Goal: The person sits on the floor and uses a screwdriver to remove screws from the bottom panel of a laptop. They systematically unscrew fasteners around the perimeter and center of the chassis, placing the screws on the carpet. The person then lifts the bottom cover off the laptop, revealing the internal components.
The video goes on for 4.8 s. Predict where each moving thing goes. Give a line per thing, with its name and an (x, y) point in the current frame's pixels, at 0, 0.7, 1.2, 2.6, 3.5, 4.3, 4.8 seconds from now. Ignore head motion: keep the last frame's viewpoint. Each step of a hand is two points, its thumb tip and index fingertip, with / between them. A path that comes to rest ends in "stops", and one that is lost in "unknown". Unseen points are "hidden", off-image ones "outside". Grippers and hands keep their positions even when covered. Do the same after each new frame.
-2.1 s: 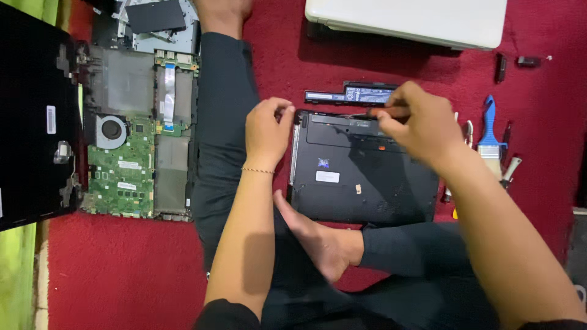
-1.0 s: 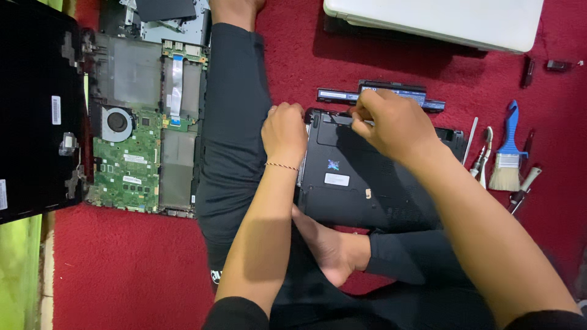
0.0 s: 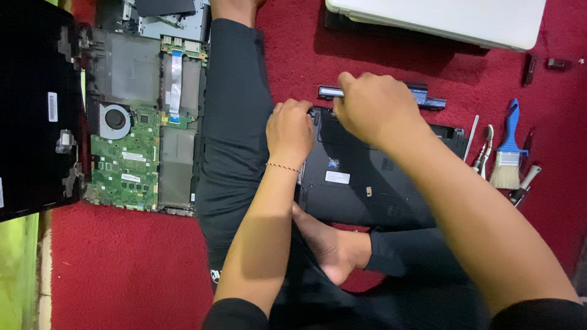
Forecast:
screwdriver with orange and black handle: (337, 110) hidden hidden (347, 108) (455, 145) (451, 145) (441, 144)
left hand: (306, 117)/(311, 109) (293, 108)/(307, 89) (278, 95)/(283, 73) (314, 112)/(321, 100) (308, 100)/(303, 104) (302, 114)/(299, 113) (300, 116)/(295, 116)
right hand: (342, 97)/(351, 93) (341, 109)/(346, 89) (340, 104)/(349, 90) (357, 112)/(365, 100) (452, 151)/(467, 143) (448, 151)/(463, 144) (445, 152)/(442, 146)

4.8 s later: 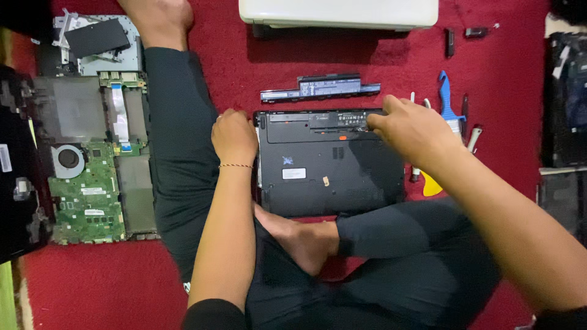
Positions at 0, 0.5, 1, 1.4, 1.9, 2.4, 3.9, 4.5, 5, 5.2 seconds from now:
screwdriver with orange and black handle: (374, 125) (375, 124) (377, 122) (373, 124) (384, 121) (351, 121) (332, 157) (331, 157) (336, 150) (338, 149)
left hand: (249, 123)/(245, 124) (249, 122)/(246, 121) (252, 115)/(249, 109) (254, 116)/(249, 109) (269, 112)/(270, 99) (287, 123)/(290, 121) (277, 126)/(276, 110) (333, 165)/(336, 149) (332, 160)/(338, 156) (330, 159)/(340, 151)
right hand: (379, 131)/(376, 126) (379, 140)/(371, 108) (380, 132)/(383, 111) (382, 139)/(377, 111) (385, 125)/(395, 118) (362, 123)/(366, 114) (335, 156)/(344, 146) (331, 162)/(335, 141) (332, 157)/(345, 147) (335, 156)/(346, 141)

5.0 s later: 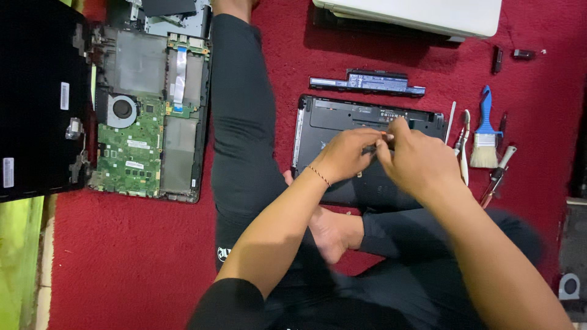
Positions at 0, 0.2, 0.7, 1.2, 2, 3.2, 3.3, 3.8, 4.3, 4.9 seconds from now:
screwdriver with orange and black handle: (387, 138) (389, 138) (384, 144) (390, 146) (408, 144) (468, 169) (470, 167) (477, 165) (477, 166) (470, 164)
left hand: (380, 149)/(387, 146) (377, 148)/(389, 141) (382, 151)/(389, 142) (354, 151)/(358, 136) (359, 147)/(360, 144) (364, 146)/(360, 142) (361, 147)/(360, 142) (361, 139)/(358, 144) stops
right hand: (384, 144)/(395, 138) (386, 144)/(396, 133) (385, 154)/(390, 132) (389, 152)/(394, 132) (411, 154)/(418, 140) (470, 172)/(482, 168) (477, 171)/(487, 168) (487, 166)/(496, 168) (488, 170)/(496, 168) (484, 171)/(489, 167)

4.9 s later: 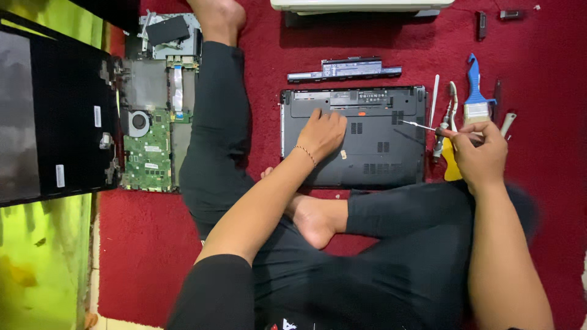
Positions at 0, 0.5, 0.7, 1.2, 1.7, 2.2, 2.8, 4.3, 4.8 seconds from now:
screwdriver with orange and black handle: (444, 132) (441, 132) (439, 131) (324, 158) (297, 153) (276, 155) hidden (268, 159) (272, 160)
left hand: (336, 124)/(337, 129) (264, 98)/(265, 98) (254, 104)/(262, 108) (273, 158)/(275, 163) (273, 161)/(271, 165) (277, 157)/(277, 161) (270, 156)/(282, 143) (286, 156)/(282, 149) (290, 163)/(281, 151)
right hand: (460, 136)/(462, 132) (456, 133)/(461, 130) (450, 133)/(457, 131) (323, 163)/(333, 153) (293, 157)/(300, 152) (283, 153)/(290, 154) (281, 155)/(278, 157) (269, 157)/(278, 141) (272, 168)/(276, 144)

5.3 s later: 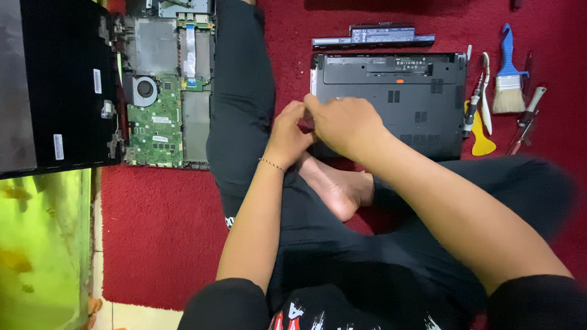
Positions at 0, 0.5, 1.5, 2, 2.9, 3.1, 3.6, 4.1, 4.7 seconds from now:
screwdriver with orange and black handle: (309, 126) (314, 123) (349, 117) (342, 122) (338, 119) (337, 120) (337, 121) (317, 125) (315, 123)
left hand: (321, 130)/(315, 120) (308, 138)/(313, 129) (298, 104)/(301, 102) (293, 97)/(290, 97) (308, 89)/(310, 84) (313, 124)/(318, 119) (321, 129)/(322, 127) (320, 133)/(326, 120) (325, 118)/(323, 116)
right hand: (322, 121)/(319, 110) (328, 130)/(321, 117) (351, 121)/(357, 111) (345, 130)/(348, 121) (343, 123)/(344, 120) (342, 122)/(344, 120) (341, 126)/(344, 120) (331, 128)/(323, 129) (319, 114)/(335, 108)

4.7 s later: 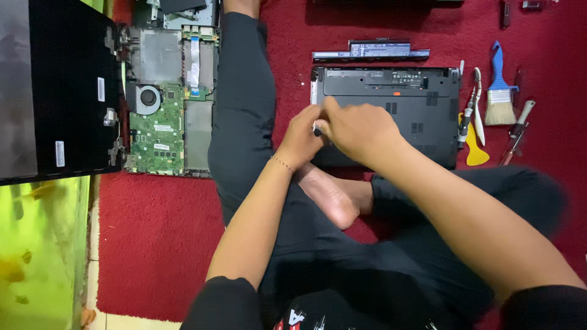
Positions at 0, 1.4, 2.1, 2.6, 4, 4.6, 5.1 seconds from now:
screwdriver with orange and black handle: (318, 131) (324, 128) (323, 130) (326, 132) (425, 142) (412, 136) (388, 132)
left hand: (328, 127)/(325, 125) (340, 133)/(340, 123) (340, 137)/(331, 118) (319, 141)/(320, 133) (303, 81)/(303, 77) (305, 83)/(299, 83) (343, 98)/(345, 90)
right hand: (323, 123)/(337, 117) (331, 128)/(336, 116) (332, 136)/(328, 115) (338, 131)/(332, 120) (423, 146)/(437, 138) (412, 143)/(416, 136) (401, 135)/(394, 135)

